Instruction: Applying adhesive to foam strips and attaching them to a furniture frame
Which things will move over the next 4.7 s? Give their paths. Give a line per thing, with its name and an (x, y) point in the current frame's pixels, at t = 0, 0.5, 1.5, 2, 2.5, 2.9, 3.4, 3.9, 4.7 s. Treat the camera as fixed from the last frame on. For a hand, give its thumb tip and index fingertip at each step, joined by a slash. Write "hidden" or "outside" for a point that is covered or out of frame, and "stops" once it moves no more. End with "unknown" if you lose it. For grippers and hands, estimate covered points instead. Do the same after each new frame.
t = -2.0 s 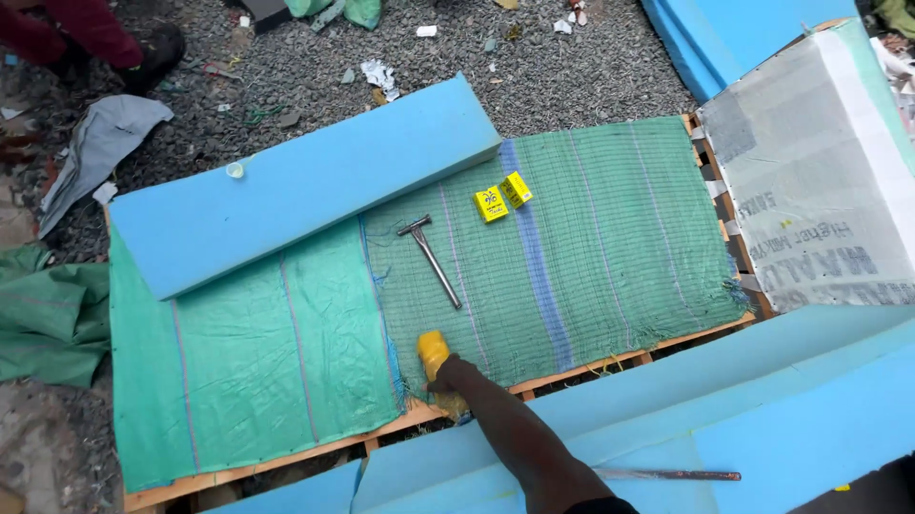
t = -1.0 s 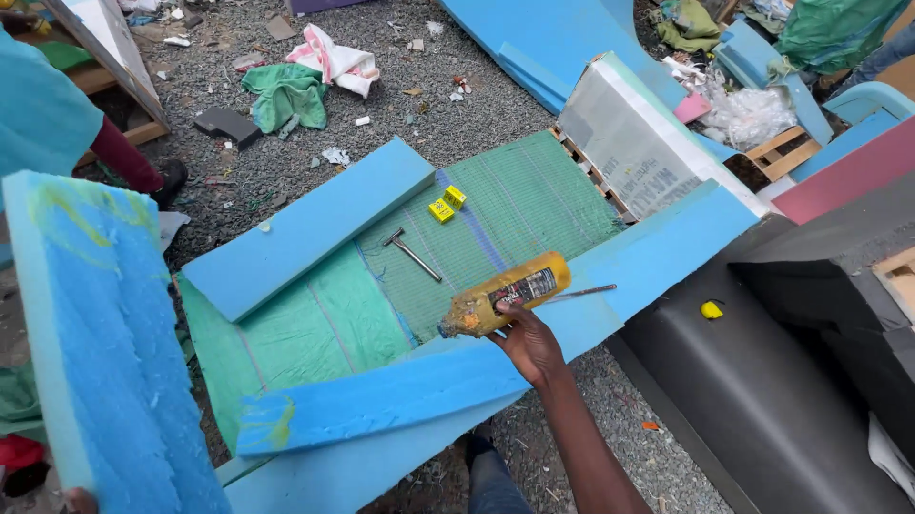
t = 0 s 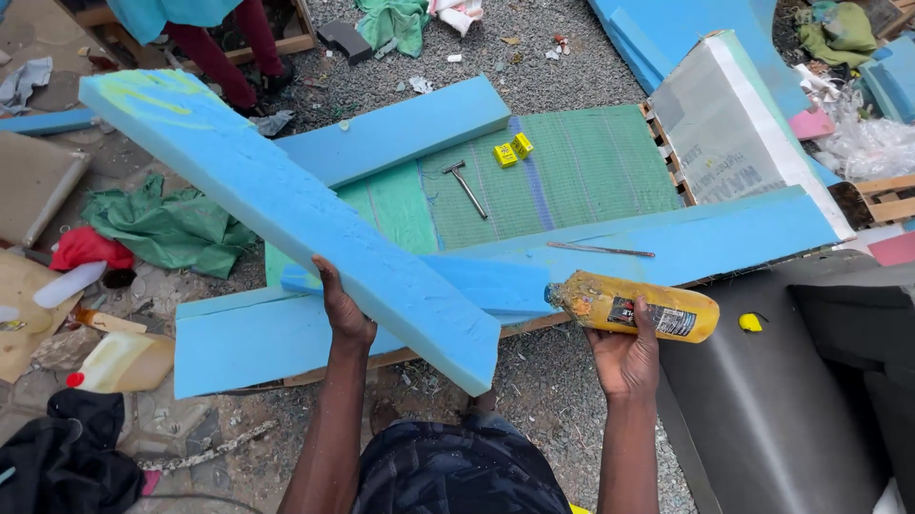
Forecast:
yellow glue bottle: (636, 307) (672, 288) (584, 289) (485, 181) (544, 129) (576, 105) (621, 151) (582, 254) (594, 272)
blue foam strip with angled end: (300, 221) (391, 225) (363, 250) (405, 253) (423, 254) (444, 248) (445, 253) (431, 260) (404, 227)
left hand: (318, 265)/(343, 249) (400, 258)/(419, 253) (353, 284)/(381, 281) (382, 300)/(418, 286) (395, 304)/(429, 283) (403, 315)/(441, 289) (403, 296)/(431, 288) (390, 253)/(431, 252) (358, 204)/(404, 226)
right hand: (646, 296)/(629, 288) (675, 283)/(661, 273) (579, 285)/(576, 272) (420, 212)/(468, 172) (479, 134)/(550, 98) (544, 97)/(590, 71) (587, 145)/(632, 135) (527, 263)/(569, 237) (546, 265)/(584, 249)

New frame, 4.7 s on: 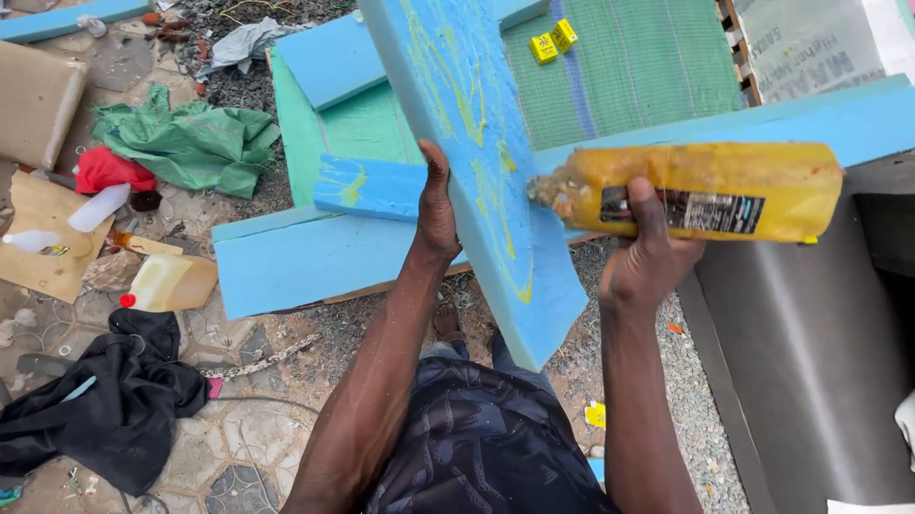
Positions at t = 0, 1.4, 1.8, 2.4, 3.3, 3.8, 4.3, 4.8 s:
yellow glue bottle: (693, 193) (662, 242) (672, 196) (614, 197) (681, 132) (606, 135) (557, 138) (524, 172)
blue foam strip with angled end: (472, 143) (299, 88) (299, 97) (289, 92) (419, 73) (395, 182) (393, 231) (379, 251)
left hand: (421, 115)/(468, 141) (335, 130)/(316, 103) (254, 167)/(222, 148) (245, 120)/(221, 88) (436, 82)/(423, 34) (398, 175)/(402, 147) (386, 217)/(393, 199) (379, 227)/(390, 214)
right hand: (635, 185)/(680, 164) (610, 236)/(668, 217) (621, 190)/(678, 176) (568, 205)/(595, 188) (691, 95)/(674, 105) unknown

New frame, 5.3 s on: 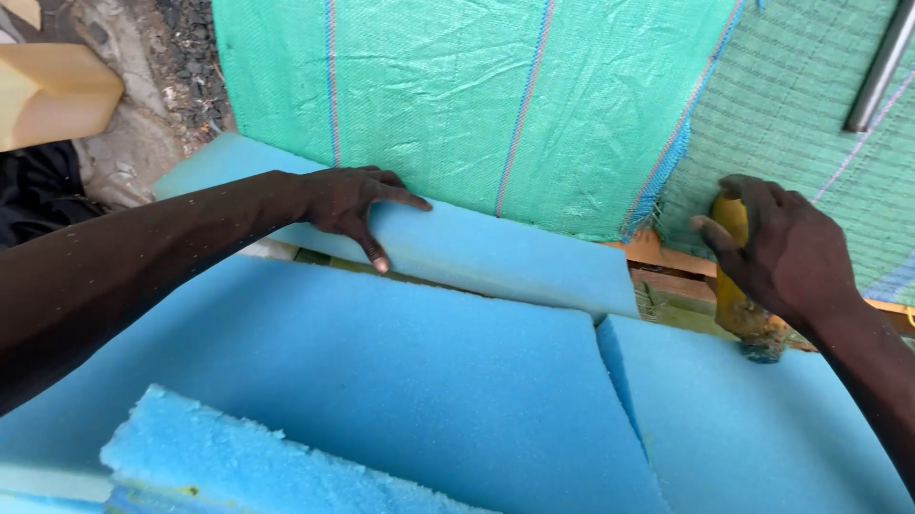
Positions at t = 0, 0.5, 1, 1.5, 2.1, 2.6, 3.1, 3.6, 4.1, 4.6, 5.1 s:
yellow glue bottle: (743, 271) (765, 253) stops
blue foam strip with angled end: (400, 233) (425, 247) (448, 257) (436, 257) (414, 253) (273, 273) (273, 273) (273, 273) (273, 273) (384, 240) (332, 215)
left hand: (384, 270)/(429, 208) (375, 277)/(420, 213) (391, 286)/(426, 224) (413, 270)/(427, 235) (413, 234)/(419, 204) outside outside outside (15, 339)/(45, 344) (100, 285)/(142, 248) (54, 287)/(124, 251)
right hand: (696, 227)/(722, 195) (540, 256)/(538, 233) (538, 263)/(540, 236) (539, 272)/(539, 241) (473, 253)/(484, 215) (428, 288)/(460, 187) outside outside (62, 317)/(81, 401) (269, 195)/(299, 205) (214, 174)/(239, 183)

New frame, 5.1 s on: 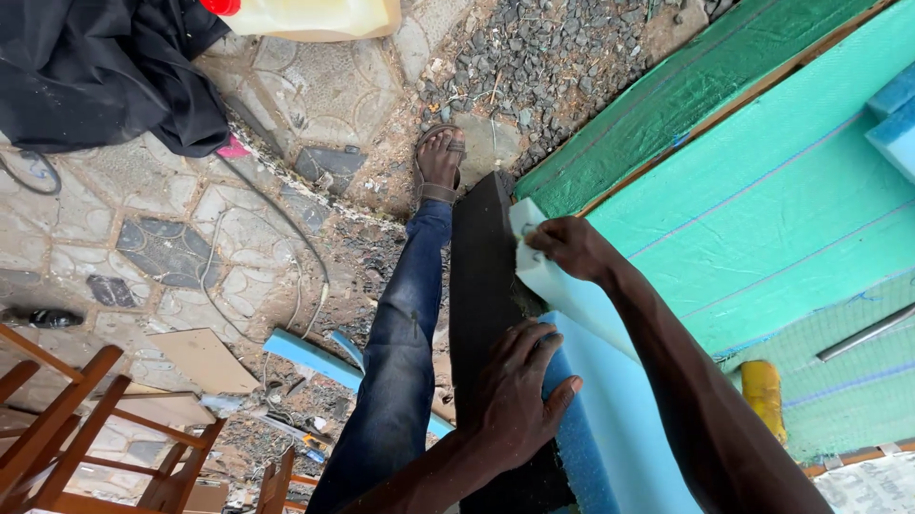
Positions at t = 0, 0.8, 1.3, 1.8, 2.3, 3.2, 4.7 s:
blue foam strip with angled end: (586, 300) (590, 317) (581, 311) (611, 329) (615, 338) (607, 336) outside
left hand: (575, 380)/(563, 336) (527, 246)/(521, 228) (534, 254)/(528, 241) (544, 310)/(528, 278) (573, 313)/(545, 288) (659, 366)/(631, 331) (562, 329)/(573, 292)
right hand: (527, 233)/(551, 255) (533, 273)/(548, 288) (555, 241)/(565, 229) (555, 295)/(557, 281) (636, 327)/(632, 300) (682, 393)/(678, 372) outside

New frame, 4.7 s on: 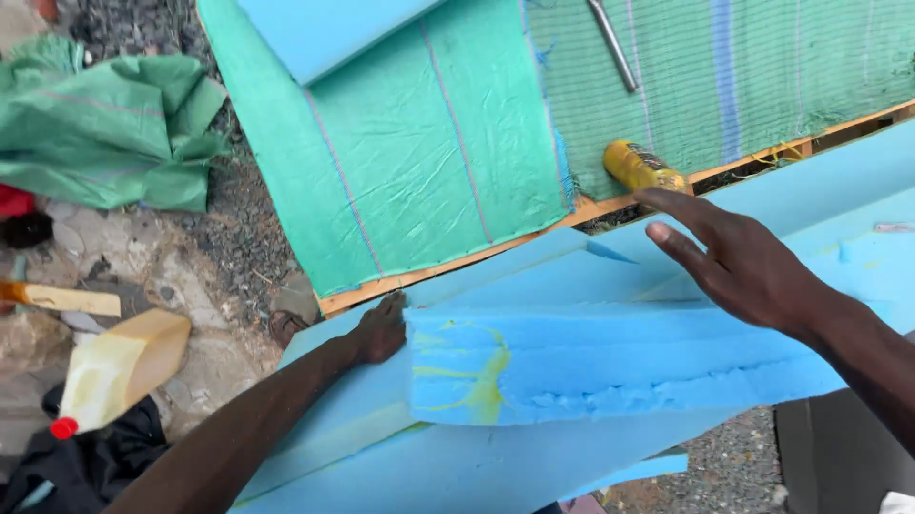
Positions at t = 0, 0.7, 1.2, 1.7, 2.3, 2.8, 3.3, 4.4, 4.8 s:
rough-cut blue foam strip: (622, 364) (621, 325) outside outside (759, 403) (625, 455) (710, 439) outside outside
right hand: (656, 232)/(635, 194) (671, 313)/(685, 270) outside/(871, 446) outside outside outside outside outside outside

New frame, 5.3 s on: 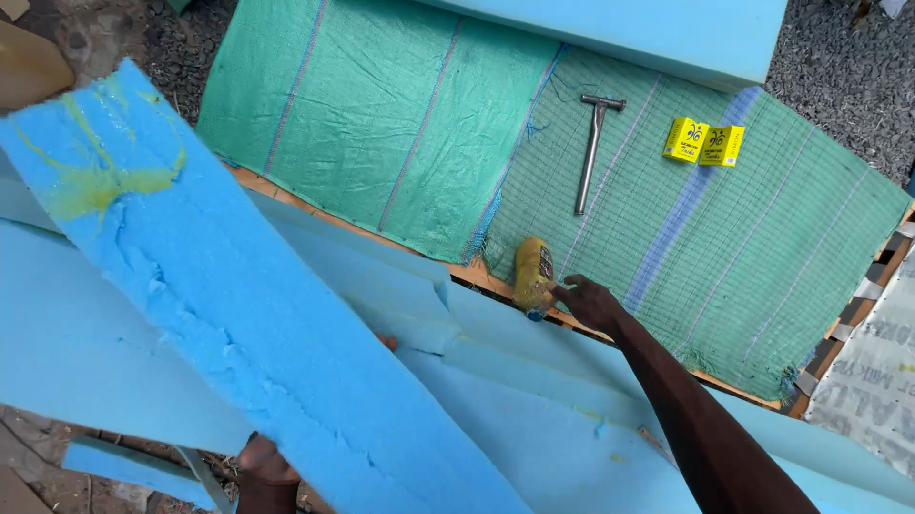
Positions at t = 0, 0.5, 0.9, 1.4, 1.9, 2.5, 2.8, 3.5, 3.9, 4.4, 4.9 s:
yellow glue bottle: (535, 277) (559, 241) outside hidden hidden outside hidden outside hidden outside outside
rough-cut blue foam strip: (250, 321) (302, 302) (361, 272) (516, 433) (702, 480) outside outside (862, 419) outside hidden hidden
left hand: (282, 401)/(309, 398) (294, 420)/(347, 377) (310, 349)/(388, 287) outside/(454, 456) (609, 488)/(647, 446) outside outside (675, 471)/(724, 313) outside unknown
right hand: (567, 297)/(567, 288) (554, 228)/(556, 254) (832, 434)/(891, 314) unknown

